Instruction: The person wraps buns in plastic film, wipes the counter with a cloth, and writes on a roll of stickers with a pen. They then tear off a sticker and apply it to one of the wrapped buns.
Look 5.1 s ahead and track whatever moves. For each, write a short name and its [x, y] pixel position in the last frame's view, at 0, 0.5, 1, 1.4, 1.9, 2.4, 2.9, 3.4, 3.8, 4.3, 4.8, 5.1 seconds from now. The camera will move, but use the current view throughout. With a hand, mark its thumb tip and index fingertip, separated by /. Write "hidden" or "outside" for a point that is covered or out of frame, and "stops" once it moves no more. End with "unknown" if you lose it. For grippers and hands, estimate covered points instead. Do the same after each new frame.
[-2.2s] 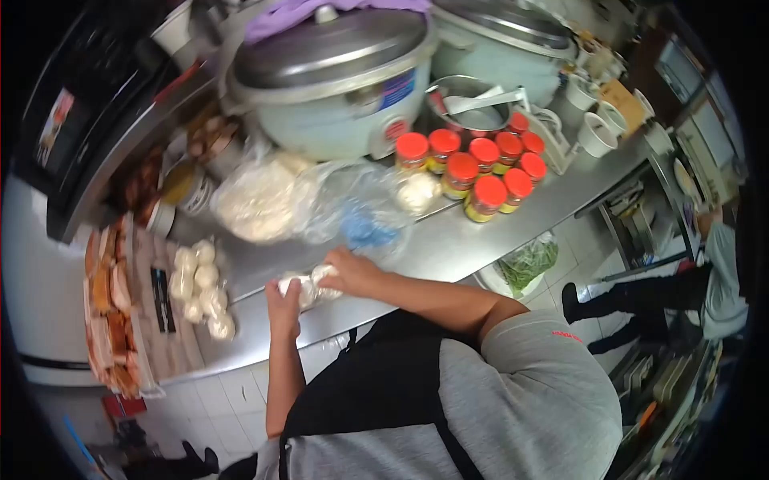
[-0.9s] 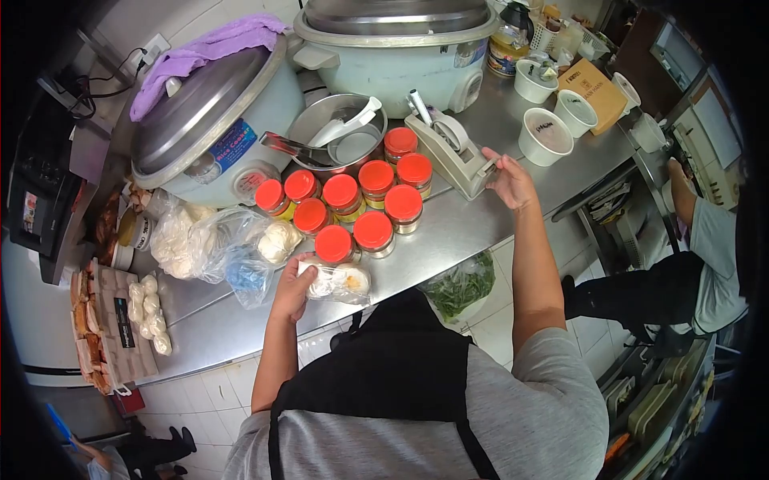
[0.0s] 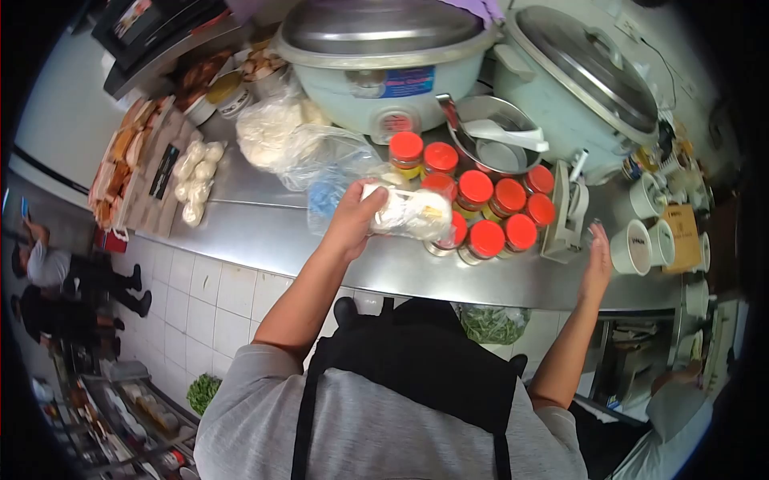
plastic-wrapped pair of buns: [408, 212] [307, 186] [231, 194] [215, 226] [172, 214] stops
plastic-wrapped pair of buns: [383, 188] [383, 188] [383, 188] [383, 188] [383, 188] [375, 186] [365, 184] [263, 210] [280, 216] [293, 194] stops
left hand: [383, 189]/[382, 183] [276, 169]/[282, 168] [199, 190]/[207, 185] [185, 218]/[189, 205] [167, 232]/[167, 222] [180, 227]/[176, 215] [218, 173]/[222, 166] [243, 167]/[241, 172] [254, 187]/[260, 184] [274, 214]/[276, 205] stops
right hand: [598, 238]/[593, 227] [305, 185]/[294, 179] [216, 206]/[219, 180] [195, 218]/[204, 214] [237, 192]/[239, 195] [269, 132]/[277, 132] [355, 152]/[367, 157] [260, 148]/[269, 149] [274, 210]/[275, 203] [280, 210]/[290, 189] stops

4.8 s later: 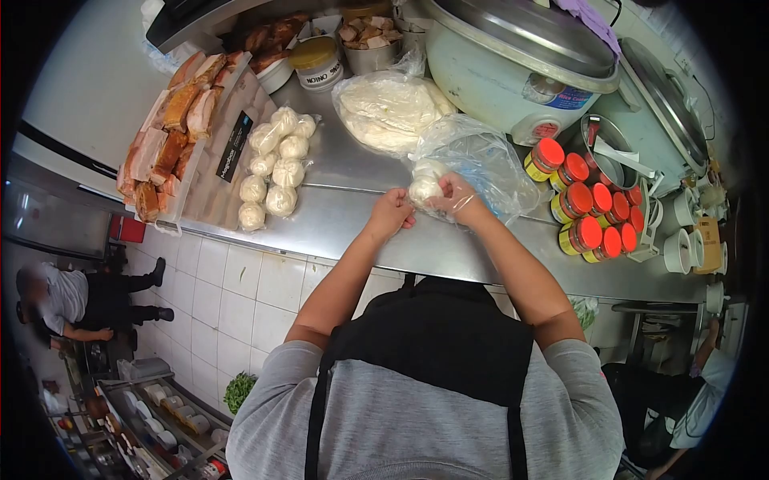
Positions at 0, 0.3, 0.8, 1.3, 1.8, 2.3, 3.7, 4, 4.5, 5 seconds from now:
plastic-wrapped pair of buns: [427, 186] [427, 187] [429, 186] [438, 185] [428, 195] [417, 197] [379, 190] [372, 182] [361, 185] [369, 224]
left hand: [413, 207]/[413, 197] [413, 206]/[415, 197] [411, 205]/[415, 197] [406, 201]/[412, 195] [407, 213]/[410, 201] [393, 220]/[394, 206] [386, 237]/[381, 239] [393, 244]/[389, 244] [394, 248]/[391, 247] [377, 195]/[366, 183]
right hand: [428, 204]/[439, 183] [427, 209]/[436, 184] [435, 197]/[445, 180] [438, 184]/[450, 163] [447, 234]/[429, 206] [441, 223]/[415, 196] [378, 218]/[380, 184] [362, 202]/[380, 174] [358, 205]/[369, 179] [411, 193]/[407, 187]

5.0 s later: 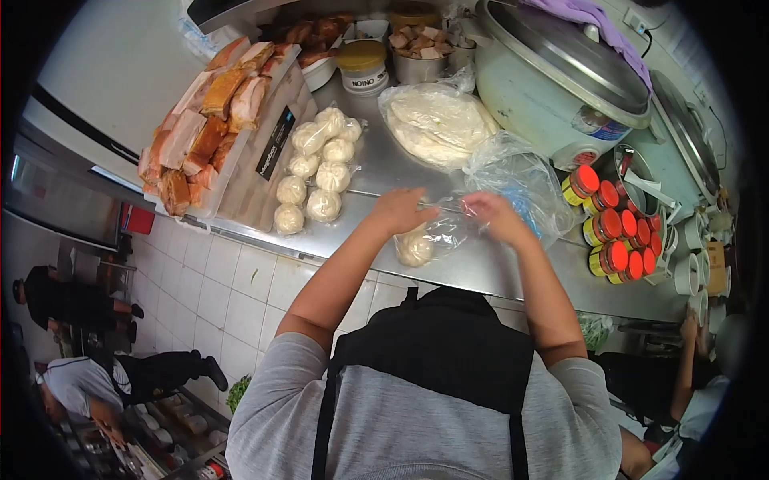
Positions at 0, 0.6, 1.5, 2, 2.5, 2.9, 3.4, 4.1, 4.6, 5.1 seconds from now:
plastic-wrapped pair of buns: [423, 238] [427, 205] [442, 205] [441, 204] [440, 205] [437, 203] [444, 207] [551, 252] [614, 301] [624, 298]
left hand: [434, 209]/[420, 195] [423, 210]/[423, 191] [422, 205]/[421, 215] [431, 210]/[425, 184] [427, 193]/[420, 202] [428, 193]/[418, 203] [431, 199]/[415, 201] [535, 240]/[528, 223] [603, 289]/[599, 274] [613, 287]/[606, 275]
right hand: [470, 210]/[465, 203] [446, 205]/[450, 201] [464, 214]/[470, 197] [452, 221]/[447, 207] [450, 205]/[452, 205] [446, 200]/[461, 197] [451, 209]/[469, 196] [638, 233]/[639, 227] [686, 254]/[679, 257] [667, 282]/[661, 282]

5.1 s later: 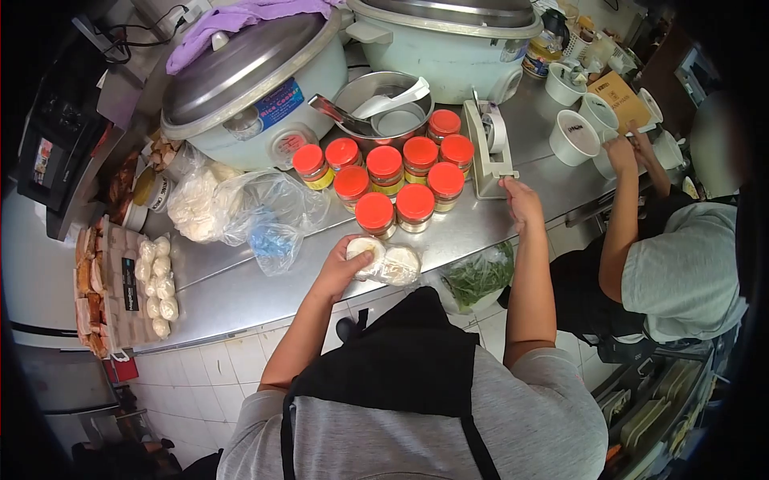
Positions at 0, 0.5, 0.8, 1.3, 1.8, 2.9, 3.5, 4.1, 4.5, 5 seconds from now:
plastic-wrapped pair of buns: [383, 260] [371, 258] [342, 237] [269, 248] [220, 266] [147, 294] stops
large clear plastic bag: [272, 216] [272, 216] [272, 216] [272, 216] [272, 216] [255, 210] [207, 276] [214, 266] [216, 262] [218, 261]
blue cloth: hidden hidden hidden hidden hidden [237, 246] [189, 277] [241, 190] [283, 221] [287, 227]
left hand: [371, 253]/[368, 240] [357, 251]/[351, 235] [323, 235]/[313, 222] [249, 245]/[246, 238] [191, 269]/[197, 262] [162, 303]/[138, 291] [180, 270]/[189, 271] [196, 282]/[191, 275] [208, 278]/[190, 260] [205, 278]/[201, 271]
right hand: [506, 177]/[500, 183] [510, 181]/[511, 183] [498, 193]/[494, 190] [264, 248]/[252, 248] [208, 265]/[206, 258] [254, 256]/[243, 233] [198, 271]/[198, 251] [240, 204]/[245, 190] [292, 233]/[293, 220] [295, 237]/[293, 228]

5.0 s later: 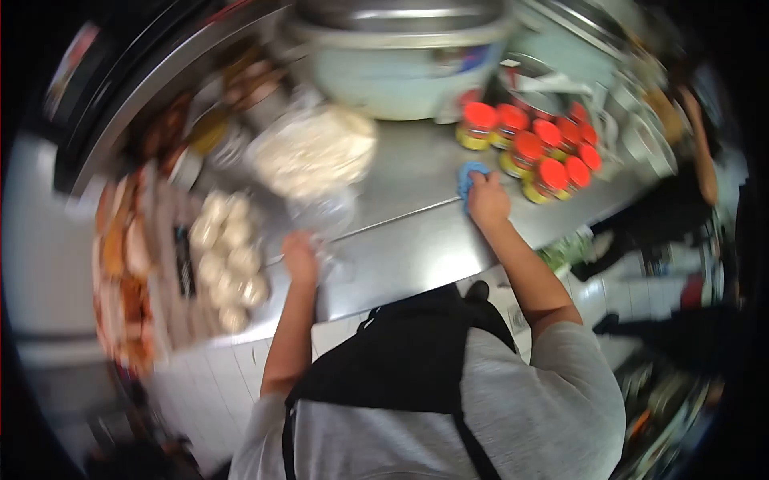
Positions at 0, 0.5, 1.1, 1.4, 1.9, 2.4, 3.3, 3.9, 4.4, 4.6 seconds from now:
large clear plastic bag: [322, 226] [319, 334] [392, 447] outside outside outside hidden hidden hidden hidden
blue cloth: [472, 181] [260, 229] [379, 439] outside outside outside outside outside [429, 415] [451, 265]
left hand: [317, 244]/[311, 236] [327, 348]/[319, 344] [390, 459]/[381, 468] outside outside outside outside outside/[467, 476] [358, 409]/[358, 400] [335, 379]/[335, 371]
right hand: [470, 194]/[466, 183] [264, 228]/[262, 215] [369, 429]/[332, 432] outside outside outside outside outside/[479, 476] [459, 387]/[463, 371] [444, 246]/[469, 210]

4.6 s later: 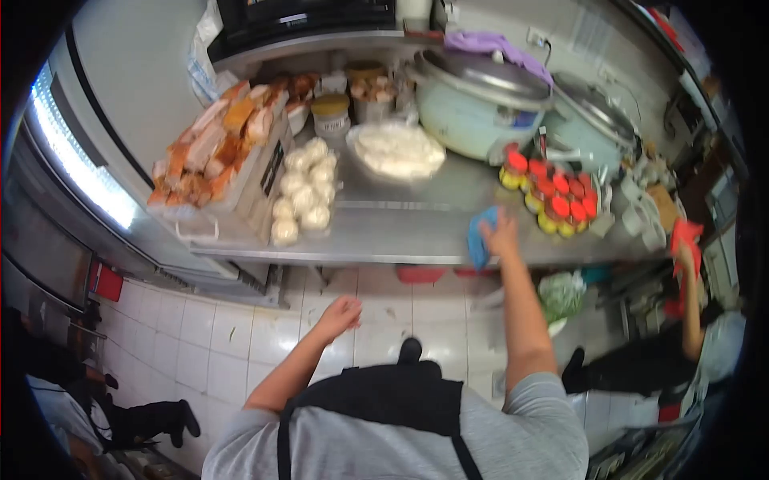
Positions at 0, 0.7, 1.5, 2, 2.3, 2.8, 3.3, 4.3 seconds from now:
plastic-wrapped pair of buns: [299, 192] [300, 190] [306, 174] [362, 149] [405, 133] [352, 127] [333, 136] [299, 155]
plastic-wrapped pair of buns: [306, 155] [306, 155] [306, 155] [306, 155] [306, 155] [306, 155] [313, 151] [387, 140]
blue cloth: [483, 235] [477, 181] stops
purple towel: [499, 50] [499, 50] [546, 58] [411, 163] [433, 173] [449, 145] [500, 158] [413, 190]
left hand: [359, 307]/[360, 304] [311, 208]/[294, 190] [308, 157]/[310, 155] [421, 114]/[419, 103] [406, 118]/[390, 101] [344, 114]/[370, 113] [320, 150]/[305, 135] [381, 125]/[367, 124]
right hand: [480, 224]/[501, 207] outside [542, 35]/[531, 30] [419, 90]/[407, 97] [432, 106]/[413, 107] [478, 108]/[461, 96] [504, 110]/[487, 102] [410, 117]/[409, 121]

